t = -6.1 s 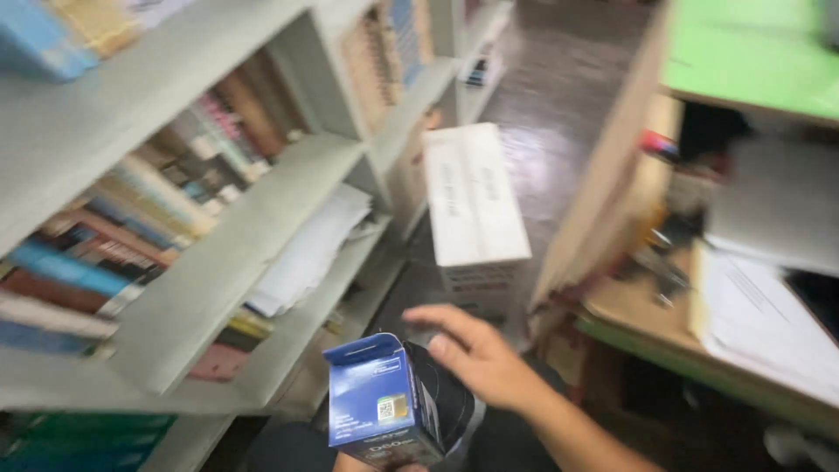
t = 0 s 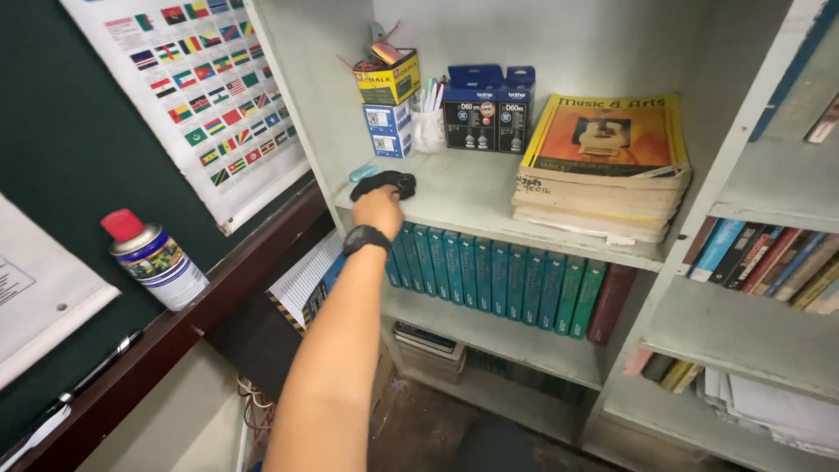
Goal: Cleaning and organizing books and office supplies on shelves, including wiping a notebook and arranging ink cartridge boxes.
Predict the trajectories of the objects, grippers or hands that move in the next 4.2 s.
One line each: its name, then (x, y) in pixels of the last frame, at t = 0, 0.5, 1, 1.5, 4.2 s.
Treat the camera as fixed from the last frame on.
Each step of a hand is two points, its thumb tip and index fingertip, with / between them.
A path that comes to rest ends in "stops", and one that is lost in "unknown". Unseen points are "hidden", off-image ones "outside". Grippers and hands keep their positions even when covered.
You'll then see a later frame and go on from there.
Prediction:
black and light blue cloth: (387, 184) (491, 202) (482, 350) (489, 414) (468, 456)
left hand: (394, 195)/(397, 192) (507, 222)/(510, 215) (468, 348)/(477, 345) (407, 233)/(412, 237) (434, 471)/(421, 442)

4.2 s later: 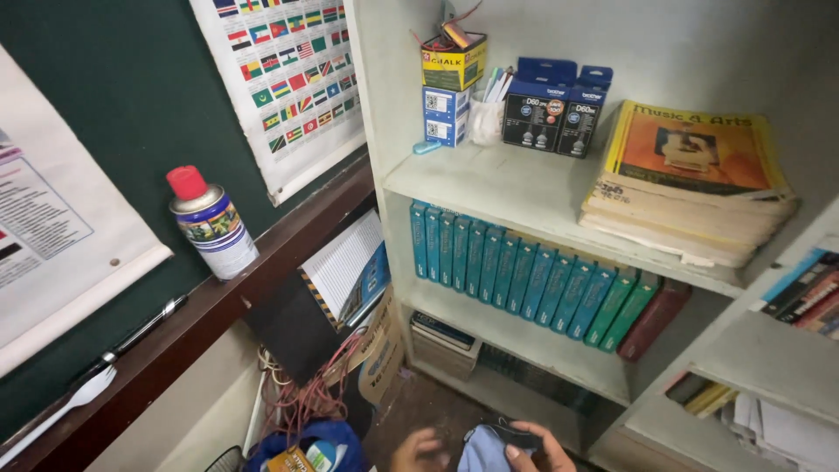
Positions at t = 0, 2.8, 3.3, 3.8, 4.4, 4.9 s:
black and light blue cloth: (493, 448) hidden hidden (471, 447) outside outside
left hand: (448, 459)/(436, 429) (479, 61)/(486, 56) (475, 100)/(492, 81) (422, 396)/(424, 380) outside (23, 441)/(44, 414)

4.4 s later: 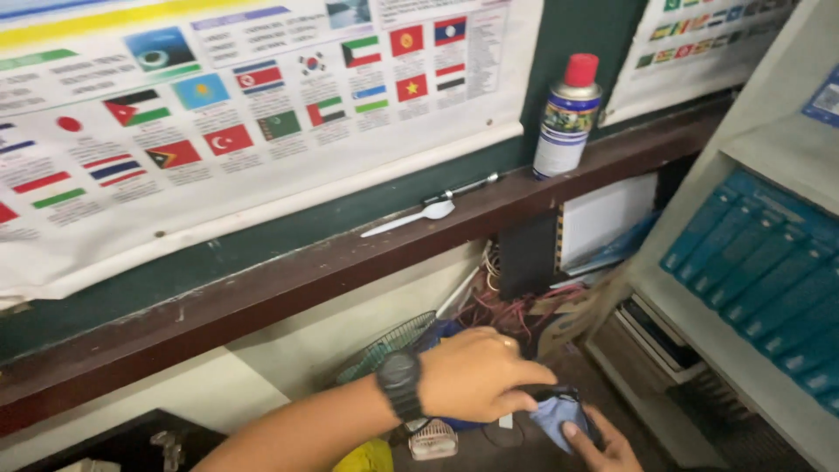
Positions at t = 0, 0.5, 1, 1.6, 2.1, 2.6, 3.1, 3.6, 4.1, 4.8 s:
black and light blue cloth: (557, 414) (558, 422) (558, 427) (563, 428) (653, 428) (659, 427) (666, 433) (625, 426) (606, 433) (572, 408)
black pen with silver trim: (460, 190) (463, 189) (482, 174) (492, 147) (598, 344) (595, 347) (593, 350) (590, 354) (571, 397) (645, 423)
left hand: (533, 408)/(551, 383) (422, 213)/(430, 204) (478, 173)/(473, 179) (515, 161)/(513, 147) (610, 342)/(627, 351) (644, 414)/(647, 419) (651, 431)/(633, 450) (635, 364)/(646, 343) (605, 378)/(646, 403) (612, 373)/(577, 393)

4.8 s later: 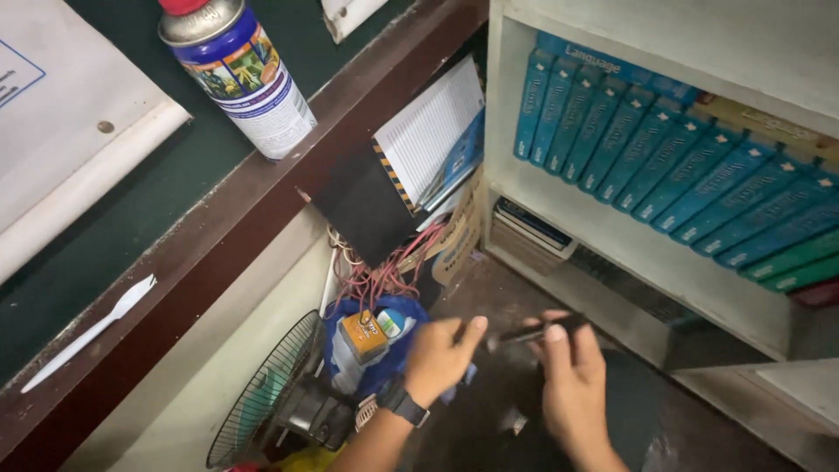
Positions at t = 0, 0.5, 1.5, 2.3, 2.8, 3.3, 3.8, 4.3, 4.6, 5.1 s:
black and light blue cloth: (455, 378) (419, 334) (317, 342) (377, 356) (373, 358) (374, 355) (394, 364) (443, 396) (484, 429) (512, 451)
black pen with silver trim: (537, 332) (448, 262) (475, 178) (418, 165) (420, 169) (413, 178) (493, 325) (545, 372) (564, 397) (584, 417)
left hand: (482, 321)/(458, 354) (433, 279)/(441, 256) (305, 273)/(325, 309) (365, 301)/(378, 336) (359, 301)/(374, 337) (361, 303)/(375, 336) (402, 315)/(410, 312) (462, 333)/(471, 340) (511, 373)/(511, 378) (538, 393)/(532, 396)
right hand: (555, 330)/(545, 318) (442, 282)/(432, 267) (491, 194)/(469, 162) (415, 165)/(425, 178) (417, 170)/(430, 185) (412, 175)/(409, 176) (477, 327)/(472, 314) (534, 377)/(524, 355) (560, 421)/(549, 393) (582, 442)/(576, 416)

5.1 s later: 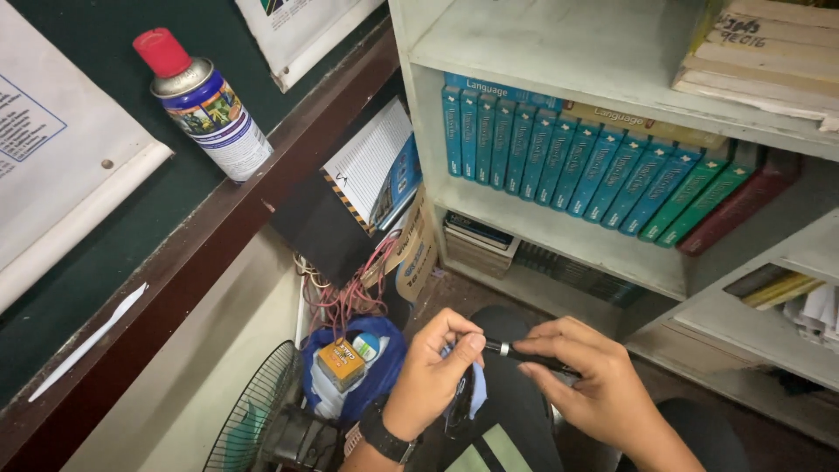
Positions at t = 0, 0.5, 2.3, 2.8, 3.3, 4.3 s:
black and light blue cloth: (469, 388) (470, 377) hidden hidden (509, 338) (449, 342)
black pen with silver trim: (524, 354) (518, 351) outside outside hidden hidden
right hand: (523, 368)/(514, 349) (515, 362)/(510, 343) outside outside (509, 333)/(506, 312) (452, 336)/(432, 318)

